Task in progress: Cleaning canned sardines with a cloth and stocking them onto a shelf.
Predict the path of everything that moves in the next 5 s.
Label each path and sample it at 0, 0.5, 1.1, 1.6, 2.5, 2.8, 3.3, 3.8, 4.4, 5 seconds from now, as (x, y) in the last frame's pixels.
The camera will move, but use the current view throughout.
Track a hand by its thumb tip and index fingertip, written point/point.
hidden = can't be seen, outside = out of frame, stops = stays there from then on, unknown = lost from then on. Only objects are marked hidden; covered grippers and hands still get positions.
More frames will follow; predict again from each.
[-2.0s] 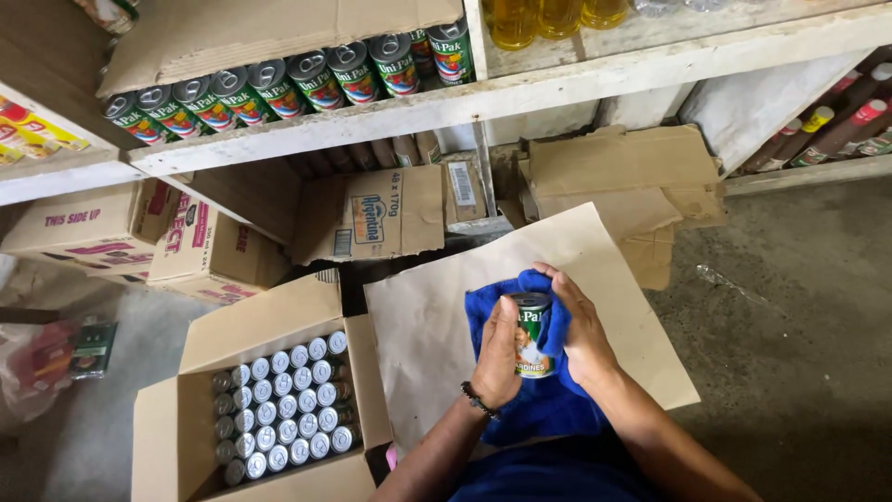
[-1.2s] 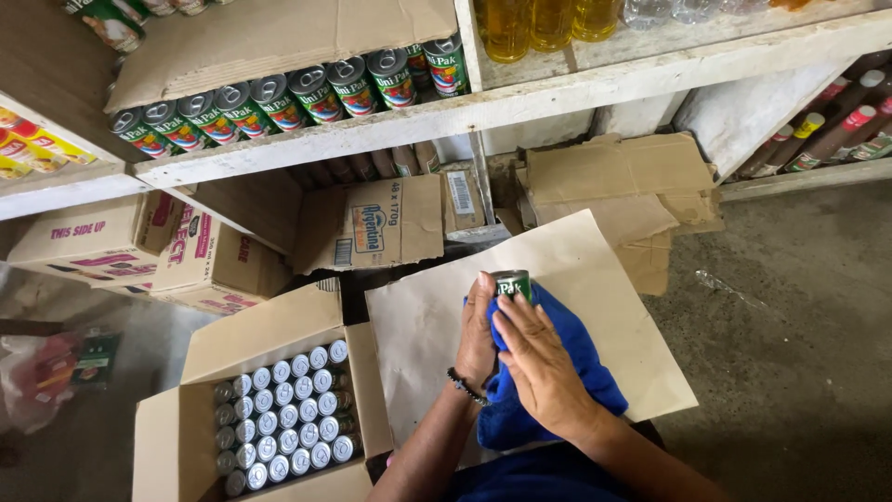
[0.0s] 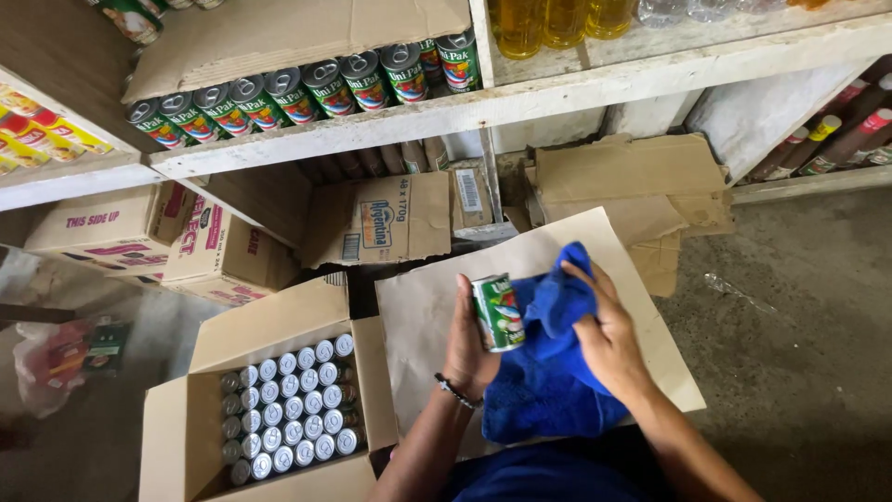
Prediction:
green Uni-Pak sardine can: (498, 312) (502, 318) (498, 310) (487, 294) (496, 293) (498, 293) (520, 314) (542, 328) (515, 322) (513, 316)
blue cloth: (551, 356) (541, 362) (540, 367) (538, 364) (536, 387) (541, 382) (542, 373) (563, 370) (537, 377) (535, 375)
left hand: (459, 278)/(510, 284) (473, 288)/(516, 290) (475, 278)/(505, 296) (474, 278)/(520, 283) (502, 292)/(496, 272) (481, 283)/(499, 269) (485, 288)/(528, 280) (572, 356)/(555, 299) (536, 353)/(538, 296) (543, 339)/(527, 286)
right hand: (563, 308)/(560, 271) (526, 319)/(531, 276) (530, 326)/(523, 294) (530, 324)/(529, 310) (540, 344)/(524, 328) (554, 342)/(538, 322) (544, 312)/(539, 262) (590, 300)/(579, 274) (554, 367)/(525, 352) (548, 340)/(534, 300)

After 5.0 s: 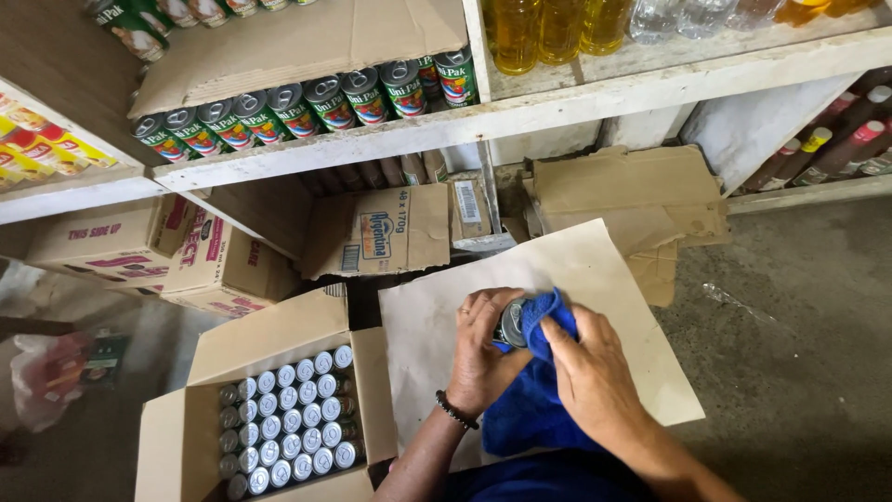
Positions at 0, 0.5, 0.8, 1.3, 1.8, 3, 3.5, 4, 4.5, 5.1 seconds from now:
green Uni-Pak sardine can: (513, 323) (518, 316) (505, 325) (511, 318) (486, 317) (458, 308) (486, 311) (508, 333) (482, 312) (470, 305)
left hand: (543, 347)/(526, 294) (531, 335)/(522, 289) (542, 347)/(524, 290) (534, 342)/(518, 290) (469, 299)/(477, 280) (421, 282)/(462, 275) (460, 290)/(494, 284) (492, 310)/(505, 297) (446, 276)/(480, 286) (450, 290)/(468, 292)
right hand: (548, 348)/(533, 308) (536, 376)/(518, 345) (545, 346)/(517, 320) (557, 348)/(527, 320) (581, 334)/(562, 301) (547, 358)/(527, 328) (512, 350)/(498, 301) (524, 299)/(508, 265) (534, 310)/(511, 284) (489, 358)/(485, 335)

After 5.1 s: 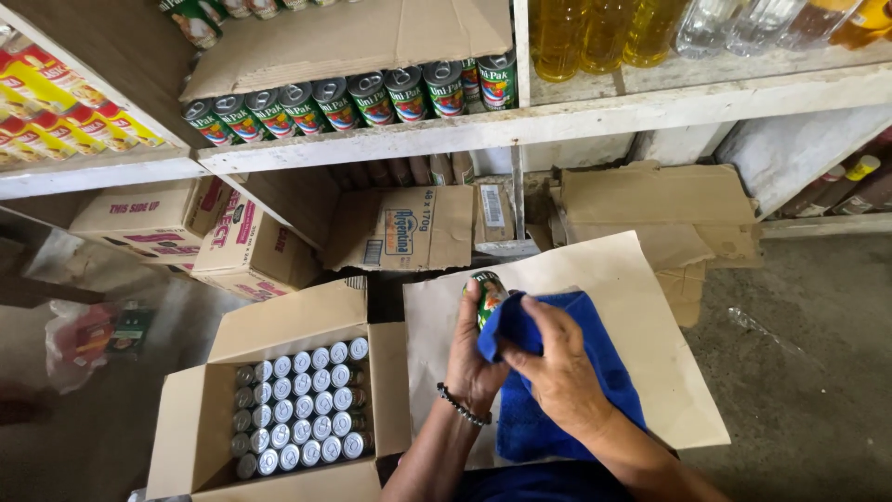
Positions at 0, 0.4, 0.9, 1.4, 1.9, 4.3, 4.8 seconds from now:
green Uni-Pak sardine can: (489, 303) (479, 298) (485, 301) (486, 299) (469, 300) hidden hidden
blue cloth: (564, 376) (571, 364) (564, 372) (566, 373) (531, 368) (466, 250) (466, 250)
left hand: (471, 287)/(488, 290) (440, 275)/(485, 270) (441, 285)/(482, 282) (439, 279)/(488, 270) (431, 280)/(469, 268) (223, 65)/(203, 57) (235, 60)/(214, 48)
right hand: (505, 357)/(503, 333) (516, 370)/(496, 337) (536, 359)/(524, 315) (529, 373)/(506, 339) (514, 424)/(513, 418) unknown

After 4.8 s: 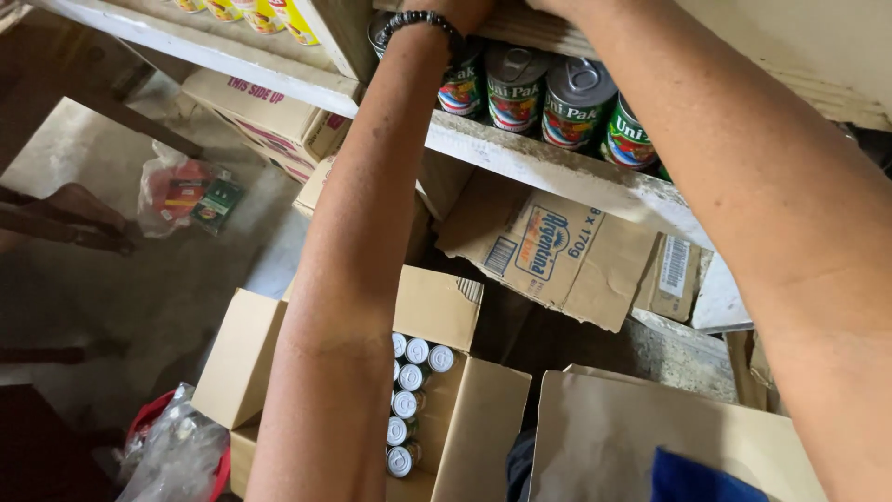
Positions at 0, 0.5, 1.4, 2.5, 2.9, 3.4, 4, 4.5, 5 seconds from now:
green Uni-Pak sardine can: (440, 360) (440, 360) (440, 360) (440, 360) (420, 329) (409, 354) (366, 469) outside outside
blue cloth: (701, 480) (701, 480) outside outside outside outside outside outside outside
left hand: outside (478, 5)/outside outside (414, 378)/(407, 365) (421, 343)/(413, 319) (424, 357)/(400, 348) (314, 456)/(368, 426) outside outside

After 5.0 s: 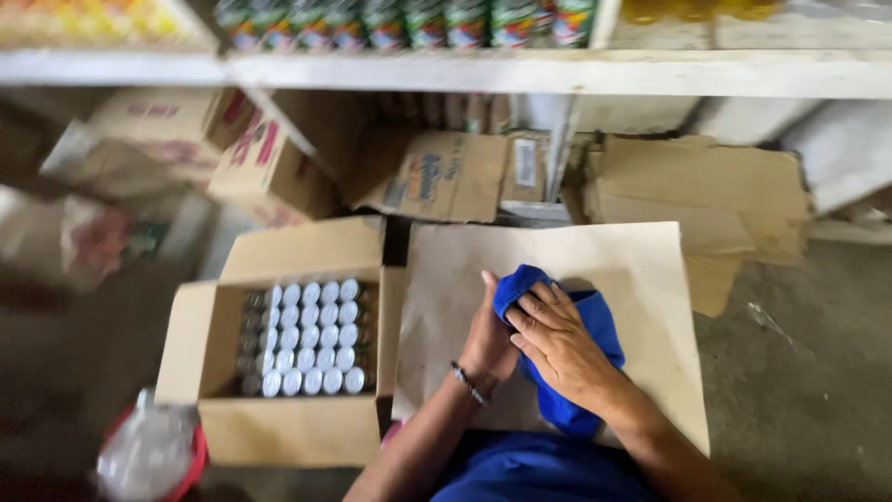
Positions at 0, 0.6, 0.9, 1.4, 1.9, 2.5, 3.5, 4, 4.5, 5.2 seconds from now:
green Uni-Pak sardine can: (473, 299) (517, 283) (515, 277) (518, 292) (513, 289) (525, 272) (528, 275) (513, 264) (525, 285) (532, 297)
blue cloth: (564, 349) (578, 328) (572, 325) (587, 313) (559, 325) (574, 322) (567, 324) (549, 343) (556, 328) (562, 334)
left hand: (485, 278)/(528, 285) (488, 248)/(529, 266) (483, 244)/(524, 262) (481, 255)/(534, 267) (501, 262)/(524, 274) (509, 243)/(535, 259) (537, 251)/(518, 255) (479, 230)/(521, 238) (504, 245)/(542, 266) (502, 259)/(549, 255)
right hand: (507, 339)/(498, 312) (550, 301)/(549, 276) (546, 303)/(550, 268) (601, 274)/(602, 262) (516, 298)/(511, 261) (529, 298)/(528, 263) (558, 270)/(557, 234) (562, 318)/(541, 298) (545, 304)/(535, 263) (562, 299)/(552, 260)

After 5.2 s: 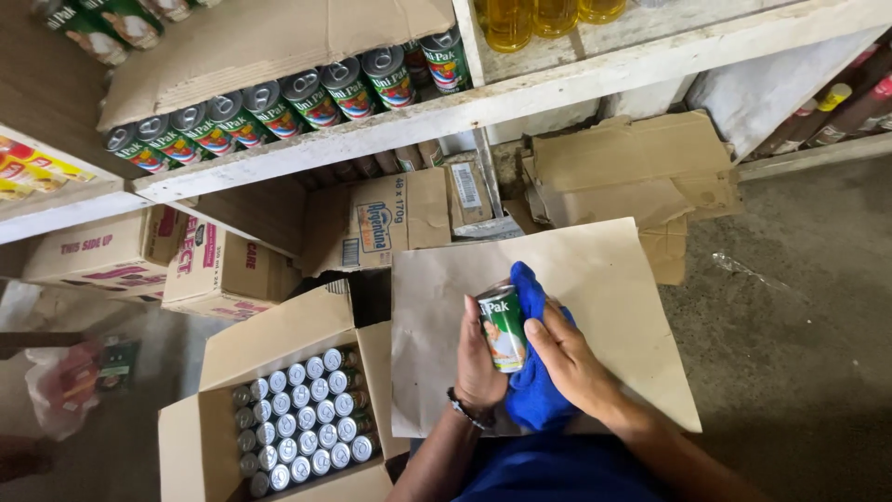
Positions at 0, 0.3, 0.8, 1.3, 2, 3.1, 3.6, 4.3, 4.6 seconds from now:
green Uni-Pak sardine can: (503, 328) (502, 327) (473, 308) (483, 308) (474, 306) (489, 304) (483, 307) stops
blue cloth: (538, 360) (538, 355) (540, 354) (545, 355) (533, 365) (530, 383) (528, 373) (531, 374) (553, 384)
left hand: (465, 299)/(510, 284) (469, 303)/(507, 286) (438, 288)/(486, 289) (474, 290)/(494, 298) (469, 293)/(467, 295) (466, 288)/(485, 286) (472, 287)/(481, 292) (474, 289)/(479, 291) (451, 290)/(484, 277)
right hand: (529, 326)/(513, 288) (514, 342)/(502, 298) (517, 373)/(507, 340) (528, 355)/(501, 316) (523, 351)/(517, 310) (518, 349)/(505, 319) (529, 362)/(496, 340) (527, 379)/(497, 358) (562, 352)/(540, 343)

